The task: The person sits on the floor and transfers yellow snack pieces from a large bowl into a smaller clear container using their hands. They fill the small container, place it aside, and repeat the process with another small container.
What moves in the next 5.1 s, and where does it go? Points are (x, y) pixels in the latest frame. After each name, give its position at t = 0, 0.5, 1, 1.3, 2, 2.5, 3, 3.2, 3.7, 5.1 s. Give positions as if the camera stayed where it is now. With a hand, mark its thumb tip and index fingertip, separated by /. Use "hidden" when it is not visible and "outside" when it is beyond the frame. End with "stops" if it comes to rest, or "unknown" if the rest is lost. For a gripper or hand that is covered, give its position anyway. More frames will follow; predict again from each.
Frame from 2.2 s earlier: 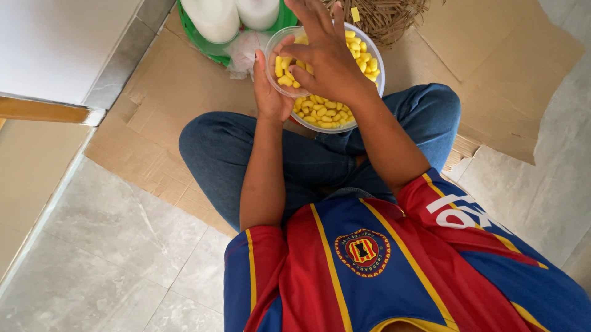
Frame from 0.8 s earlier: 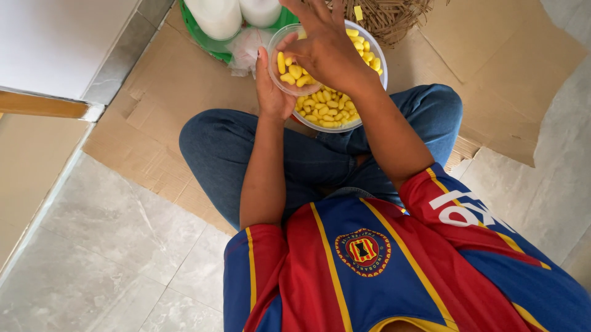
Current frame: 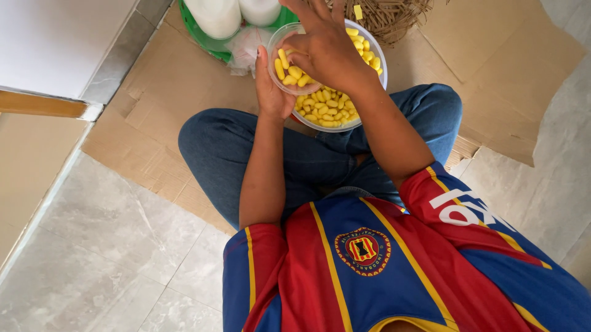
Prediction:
right hand: (288, 53)/(284, 51) (281, 50)/(284, 53) (284, 44)/(286, 51) (280, 51)/(280, 60) (393, 40)/(389, 36) (354, 76)/(349, 73) (322, 83)/(323, 89) (325, 84)/(330, 89) (326, 81)/(328, 86) (320, 51)/(315, 42)

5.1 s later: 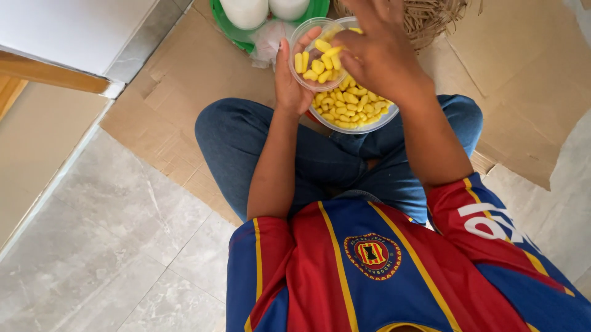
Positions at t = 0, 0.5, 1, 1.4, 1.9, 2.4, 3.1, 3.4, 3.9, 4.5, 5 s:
right hand: (345, 50)/(341, 41) (319, 52)/(327, 46) (332, 55)/(326, 61) (399, 52)/(382, 48) (399, 86)/(396, 81) (392, 93)/(388, 87) (372, 104)/(370, 101) (360, 100)/(348, 91) (354, 97)/(352, 92) (354, 98)/(346, 85) (354, 103)/(347, 89)

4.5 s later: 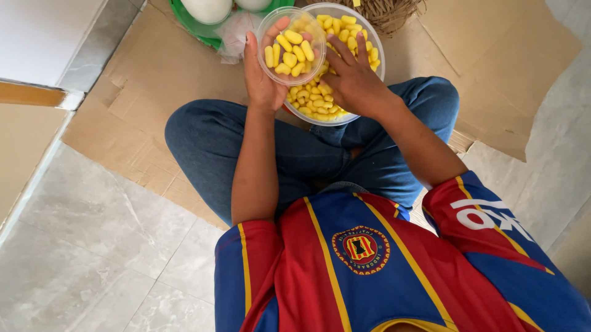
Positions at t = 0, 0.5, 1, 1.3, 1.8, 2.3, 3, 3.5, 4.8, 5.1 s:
small clear plastic container: (291, 46) (291, 47) (291, 49) (295, 50) (295, 49) (293, 49) (266, 42) (233, 36) (268, 39) (269, 38)
large bowl of yellow snacks: (330, 65) (330, 65) (330, 65) (330, 65) (330, 65) (330, 65) (330, 65) (318, 68) (322, 64) (322, 64)
yellow snack piece: hidden hidden (340, 70) (310, 64) (292, 72) hidden hidden hidden hidden hidden
left hand: (248, 36)/(287, 22) (249, 37)/(288, 22) (249, 39)/(288, 24) (252, 35)/(292, 23) (251, 33)/(293, 19) (250, 36)/(293, 24) (220, 42)/(263, 15) (188, 44)/(231, 7) (223, 38)/(265, 12) (223, 37)/(265, 13)
right hand: (332, 89)/(322, 77) (332, 94)/(324, 81) (345, 73)/(343, 63) (316, 62)/(309, 51) (300, 65)/(290, 63) (316, 60)/(309, 61) (384, 69)/(386, 56) (375, 70)/(370, 58) (355, 74)/(357, 72) (340, 75)/(348, 77)

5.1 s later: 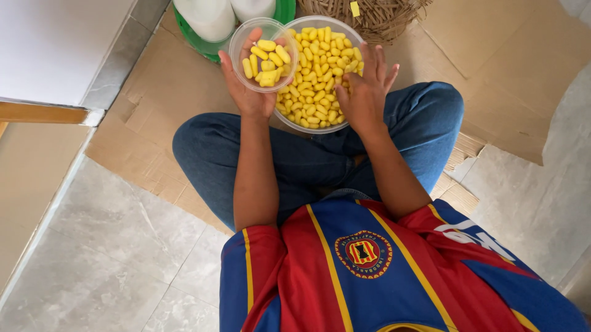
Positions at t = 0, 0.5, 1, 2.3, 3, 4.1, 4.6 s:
small clear plastic container: (264, 54) (274, 60) (302, 76) (295, 70) (267, 58) stops
yellow snack piece: (344, 84) (358, 81) (298, 63) hidden hidden hidden hidden
left hand: (220, 56)/(260, 31) (230, 57)/(270, 36) (264, 54)/(306, 47) (256, 52)/(299, 44) (223, 58)/(262, 33) stops
right hand: (337, 85)/(345, 86) (350, 79)/(350, 79) (306, 62)/(303, 58) (317, 57)/(301, 48) (353, 76)/(352, 63) (347, 83)/(347, 72) (351, 89)/(344, 85)

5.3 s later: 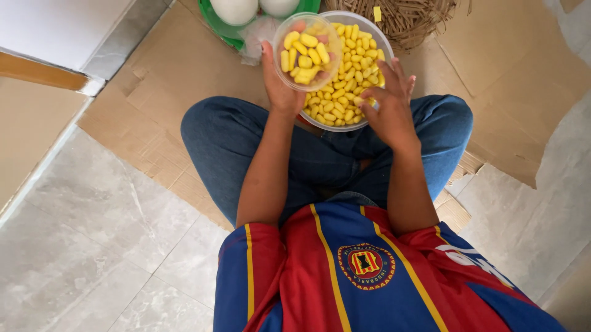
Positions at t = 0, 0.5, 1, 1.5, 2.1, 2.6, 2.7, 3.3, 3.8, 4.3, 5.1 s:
small clear plastic container: (307, 52) (320, 61) (323, 61) (318, 61) (289, 49) (289, 46) (289, 47) (291, 46) (290, 47) (311, 56) (316, 62)
yellow snack piece: (359, 101) (327, 67) (325, 63) hidden hidden hidden hidden hidden hidden hidden hidden
left hand: (262, 46)/(303, 26) (279, 41)/(320, 37) (283, 39)/(325, 37) (280, 40)/(322, 36) (244, 49)/(287, 27) (244, 48)/(288, 24) (244, 48)/(288, 24) (245, 47)/(288, 25) (246, 48)/(289, 25) (266, 44)/(309, 34) (276, 40)/(317, 38)
right hand: (361, 103)/(363, 101) (330, 64)/(332, 63) (324, 59)/(321, 58) (364, 51)/(355, 28) (374, 75)/(369, 57) (382, 72)/(378, 55) (380, 73)/(375, 59) (367, 73)/(365, 75) (368, 72)/(365, 72) (367, 69)/(366, 61) (313, 70)/(302, 73)

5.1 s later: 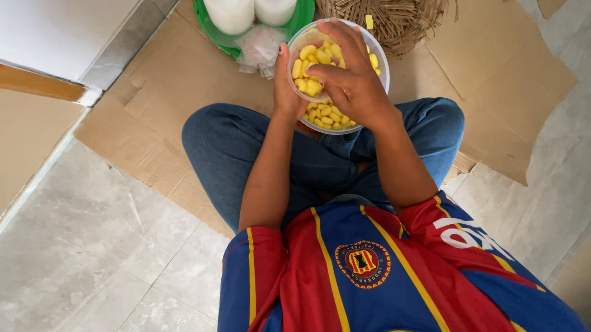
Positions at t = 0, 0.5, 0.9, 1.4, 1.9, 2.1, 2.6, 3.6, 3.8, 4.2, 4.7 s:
small clear plastic container: (319, 66) (319, 66) (319, 66) (304, 60) stops
left hand: (280, 46)/(320, 44) (282, 47)/(318, 37) (281, 47)/(317, 37) (263, 48)/(307, 39) stops
right hand: (319, 73)/(308, 77) (319, 88)/(303, 95) (319, 86)/(301, 93) (391, 72)/(381, 53) (382, 86)/(369, 70) (382, 82)/(372, 68) (388, 70)/(382, 62) (381, 75)/(367, 66) (382, 79)/(367, 76) (362, 89)/(365, 86) (368, 81)/(368, 80)

